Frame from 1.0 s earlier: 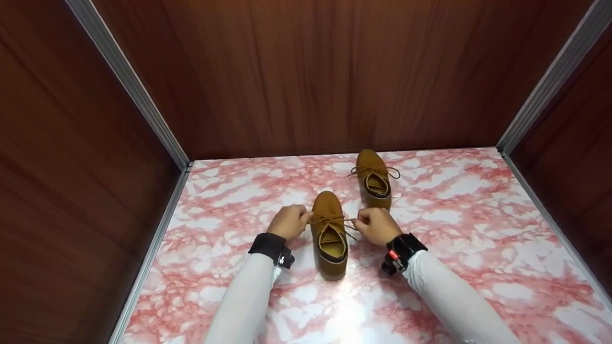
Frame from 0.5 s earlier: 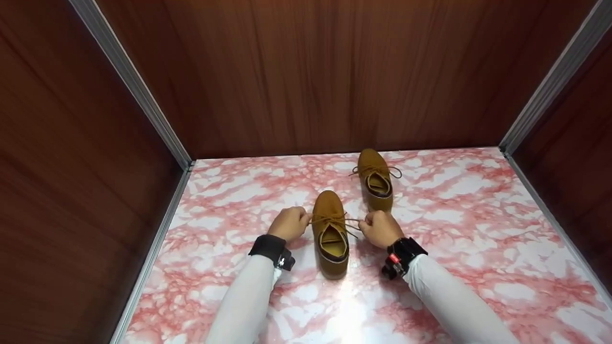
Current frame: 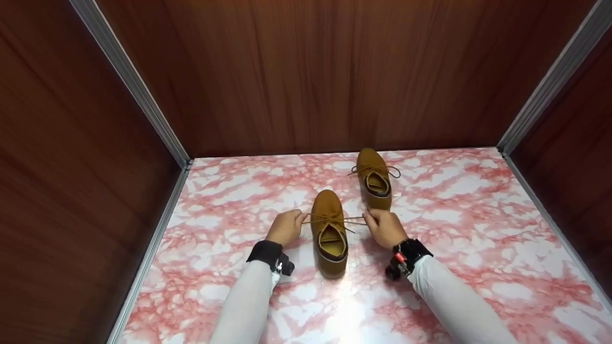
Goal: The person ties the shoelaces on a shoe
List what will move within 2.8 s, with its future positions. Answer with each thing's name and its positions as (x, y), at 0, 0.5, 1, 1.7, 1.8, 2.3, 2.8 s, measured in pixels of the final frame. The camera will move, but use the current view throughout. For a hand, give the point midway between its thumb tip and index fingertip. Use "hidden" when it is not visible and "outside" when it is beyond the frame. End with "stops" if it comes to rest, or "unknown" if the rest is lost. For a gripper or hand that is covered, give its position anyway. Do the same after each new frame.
tan lace-up shoe: (329, 232) (330, 232) (329, 232) (329, 232) (329, 232) (328, 228) (321, 184)
left hand: (308, 217) (304, 222) (313, 229) (325, 243) (325, 241) (327, 237) (317, 194)
right hand: (373, 216) (375, 219) (368, 221) (351, 242) (349, 243) (348, 238) (338, 195)

